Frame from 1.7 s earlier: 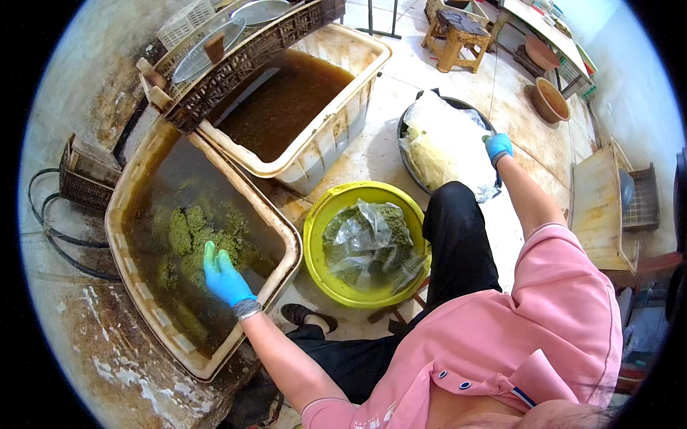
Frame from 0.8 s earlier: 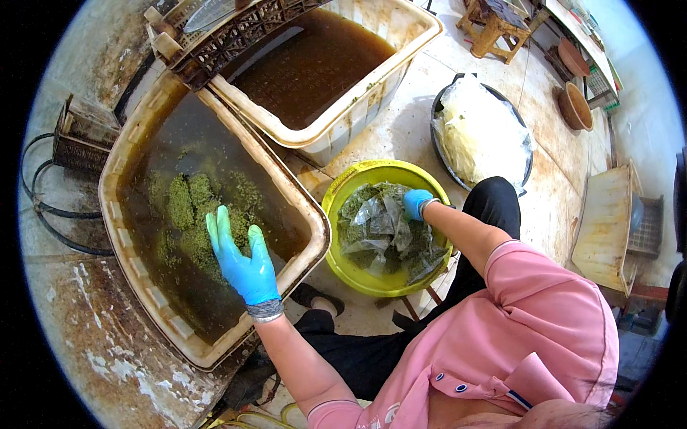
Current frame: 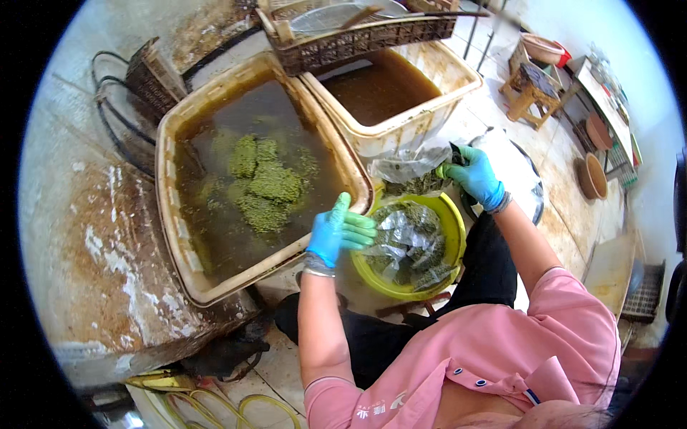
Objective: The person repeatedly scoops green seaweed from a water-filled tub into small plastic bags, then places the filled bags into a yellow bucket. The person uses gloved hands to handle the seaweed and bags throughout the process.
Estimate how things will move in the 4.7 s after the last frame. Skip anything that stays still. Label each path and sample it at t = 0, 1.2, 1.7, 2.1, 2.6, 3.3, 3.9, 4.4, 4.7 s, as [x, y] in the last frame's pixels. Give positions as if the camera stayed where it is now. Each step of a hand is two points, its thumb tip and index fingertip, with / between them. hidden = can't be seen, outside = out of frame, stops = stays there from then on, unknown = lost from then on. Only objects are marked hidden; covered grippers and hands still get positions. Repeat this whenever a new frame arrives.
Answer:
black-handled knife: [456, 156] [346, 166] [329, 186] [314, 138] [334, 149] [356, 162] [302, 171] [285, 189] [296, 185]
clear plastic seaweed bag: [410, 172] [305, 176] [291, 196] [307, 202] [300, 191] [317, 204] [299, 206] [256, 193] [261, 186]
left hand: [342, 195]/[367, 221] [288, 198]/[284, 184] [296, 210]/[294, 184] [289, 214]/[294, 183] [307, 204]/[305, 191] [324, 218]/[319, 209] [301, 221]/[295, 200] [265, 198]/[263, 183] [261, 199]/[258, 173]
right hand: [443, 172]/[444, 167] [326, 192]/[329, 184] [322, 195]/[324, 179] [306, 169]/[312, 146] [327, 181]/[330, 172] [369, 161]/[372, 156] [309, 174]/[303, 168] [272, 194]/[277, 196] [277, 187]/[276, 193]

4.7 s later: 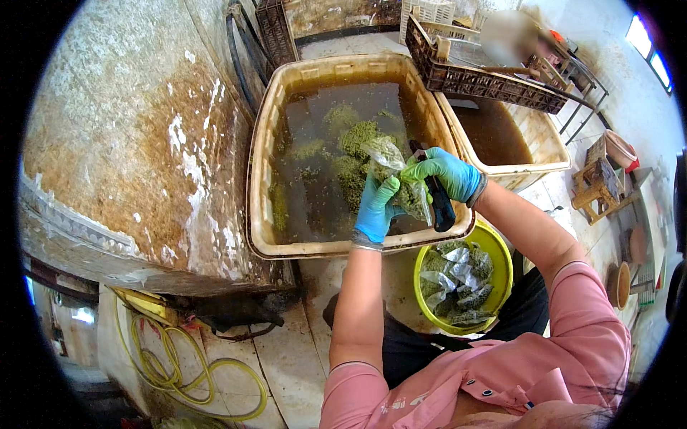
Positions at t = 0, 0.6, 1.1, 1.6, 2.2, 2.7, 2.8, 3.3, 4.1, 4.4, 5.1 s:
black-handled knife: [432, 184] [435, 192] [430, 197] [421, 180] [449, 181] [404, 95] [369, 69] [483, 135] [571, 217] [585, 239] [575, 263]
clear plastic seaweed bag: [395, 172] [398, 174] [394, 175] [399, 186] [399, 183] [372, 131] [351, 107] [384, 95] [544, 198] [568, 213] [556, 252]
left hand: [394, 183]/[387, 159] [404, 186]/[388, 162] [405, 188]/[392, 165] [383, 180]/[375, 164] [367, 172]/[383, 163] [334, 172]/[349, 158] [326, 174]/[336, 162] [344, 171]/[334, 169] [359, 167]/[364, 139] [375, 129]/[375, 117] [437, 194]/[434, 179]
right hand: [414, 179]/[407, 183] [420, 182]/[417, 187] [415, 195]/[414, 197] [412, 198]/[411, 197] [426, 160]/[431, 175] [383, 96]/[385, 100] [361, 80]/[364, 78] [404, 68]/[407, 67] [574, 198]/[571, 200] [591, 218]/[588, 218] [576, 263]/[585, 255]

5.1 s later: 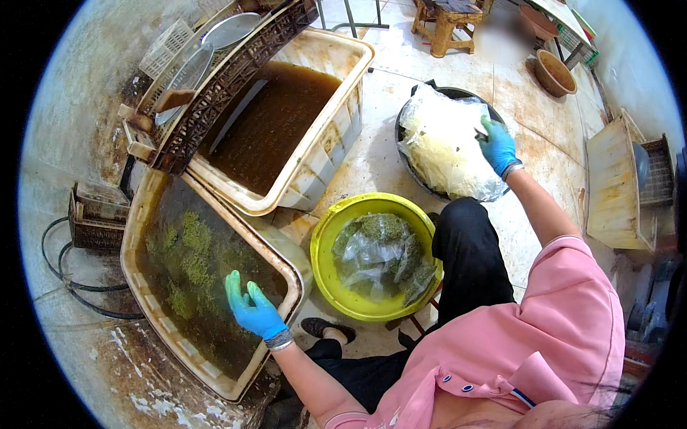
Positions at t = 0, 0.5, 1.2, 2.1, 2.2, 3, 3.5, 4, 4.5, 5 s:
black-handled knife: [481, 135] hidden hidden hidden hidden [372, 267] [404, 286] [260, 324] [245, 324] [284, 266]
clear plastic seaweed bag: hidden hidden [368, 234] [369, 236] [369, 237] [343, 300] [269, 306] [253, 317] [250, 330] [269, 322]
left hand: [251, 282]/[238, 272] [274, 269]/[263, 261] [278, 268]/[253, 257] [282, 269]/[270, 261] [283, 268]/[271, 260] [299, 288]/[292, 264] [259, 316]/[246, 296] [249, 320]/[232, 309] [255, 324]/[238, 312] [263, 324]/[245, 313]
right hand: [482, 134]/[485, 116] [459, 156]/[462, 147] [385, 234]/[378, 224] [367, 224]/[371, 212] [365, 227]/[368, 216] [361, 276]/[343, 271] [367, 266]/[366, 265] [283, 343]/[263, 307] [250, 333]/[242, 315] [291, 271]/[295, 256]

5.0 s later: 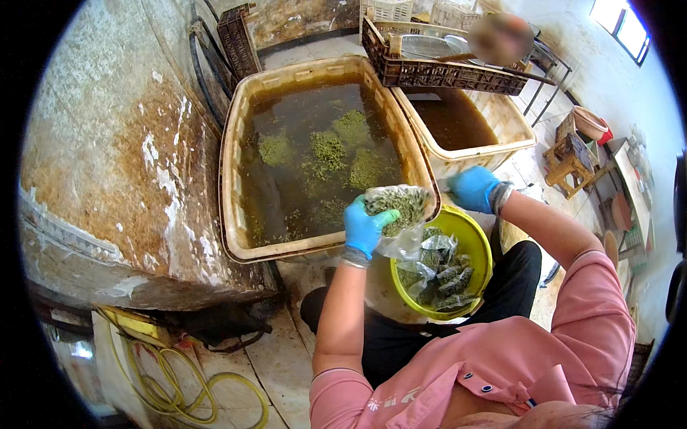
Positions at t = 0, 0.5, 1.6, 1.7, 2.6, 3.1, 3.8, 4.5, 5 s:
black-handled knife: [444, 191] [407, 171] [392, 173] [393, 174] [376, 186] [381, 189] [386, 133] [335, 100] [330, 83]
clear plastic seaweed bag: [397, 214] [403, 208] [363, 175] [364, 173] [353, 156] [354, 158] [364, 173] [332, 147] [333, 140]
left hand: [390, 212]/[385, 194] [400, 207]/[395, 186] [375, 176]/[362, 162] [375, 177]/[363, 162] [362, 170]/[353, 158] [357, 171]/[352, 160] [336, 170]/[342, 162] [300, 171]/[319, 150] [300, 171]/[317, 151]
right hand: [450, 196]/[456, 191] [411, 184]/[412, 176] [376, 179]/[384, 181] [378, 179]/[384, 181] [376, 197]/[376, 187] [374, 200]/[377, 193] [374, 146]/[380, 151] [332, 111]/[341, 104] [328, 107]/[335, 98]

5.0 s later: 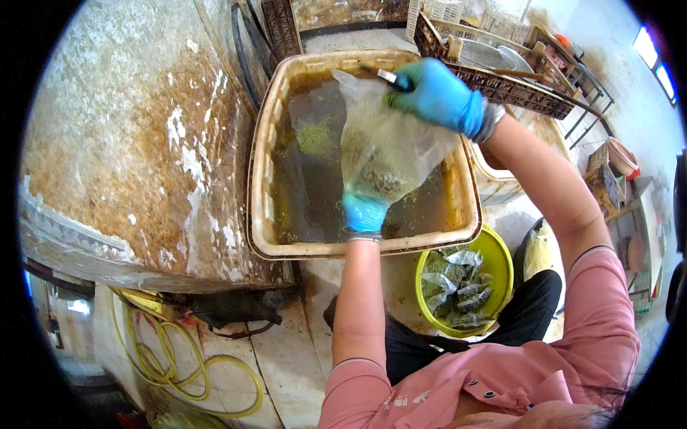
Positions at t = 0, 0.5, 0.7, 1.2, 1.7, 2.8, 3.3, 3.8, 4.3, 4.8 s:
black-handled knife: [395, 79] [406, 91] [432, 94] [447, 116] [406, 143] [465, 158] [415, 101] [512, 87] [559, 214] [590, 262]
clear plastic seaweed bag: [386, 142] [396, 152] [400, 152] [408, 160] [402, 163] [382, 160] [373, 150] [452, 108] [513, 202] [573, 253]
clump of green seaweed: hidden hidden hidden hidden [386, 170] [389, 175] [390, 181] [391, 187] [365, 136] hidden
left hand: [343, 167]/[363, 149] [357, 169]/[377, 152] [366, 175]/[375, 155] [393, 180]/[389, 167] [404, 177]/[390, 168] [371, 170]/[369, 160] [353, 166]/[367, 150] [368, 174]/[374, 172] [373, 142]/[346, 131] [414, 190]/[407, 171]
right hand: [391, 106]/[399, 97] [402, 116]/[414, 107] [425, 113]/[434, 108] [438, 128]/[450, 120] [405, 155]/[411, 149] [431, 139]/[434, 120] [396, 117]/[409, 118] [491, 96]/[491, 98] [549, 207]/[544, 203] [598, 245]/[595, 249]

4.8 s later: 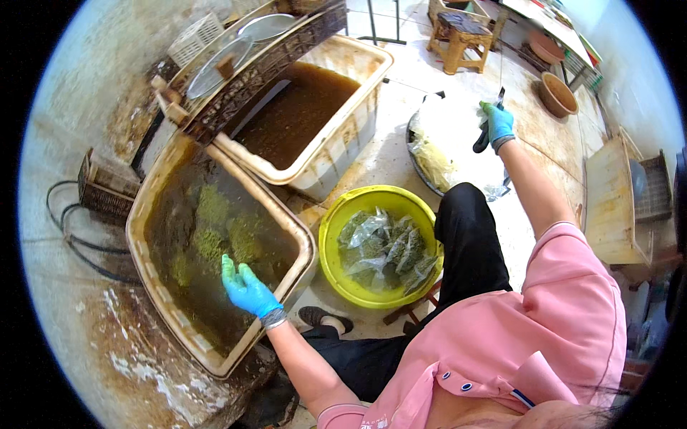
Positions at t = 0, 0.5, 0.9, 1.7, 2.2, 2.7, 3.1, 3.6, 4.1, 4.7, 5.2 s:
black-handled knife: [489, 123] hidden hidden [372, 188] [312, 233] [241, 285] [232, 236] [238, 253] [254, 225] [227, 255] [235, 261]
clear plastic seaweed bag: [462, 134] [440, 147] hidden hidden hidden hidden hidden hidden hidden hidden hidden
clear plastic seaweed bag: hidden hidden [374, 225] [341, 209] [276, 245] [223, 262] [230, 279] [227, 271] [237, 276] [244, 283] [254, 287]
left hand: [241, 267]/[225, 259] [260, 248]/[250, 242] [269, 247]/[270, 246] [296, 244]/[313, 249] [273, 258]/[267, 241] [257, 279]/[241, 253] [233, 280]/[209, 270] [242, 275]/[232, 266] [250, 289]/[236, 281] [254, 294]/[240, 282] [261, 308]/[247, 291]
right hand: [482, 101]/[483, 107] [466, 137]/[469, 119] [381, 218]/[382, 215] [371, 201]/[368, 193] [320, 292]/[293, 287] [243, 291]/[232, 274] [227, 260]/[215, 242] [245, 257]/[238, 244] [266, 219]/[267, 211] [236, 268]/[235, 259] [241, 266]/[238, 253]

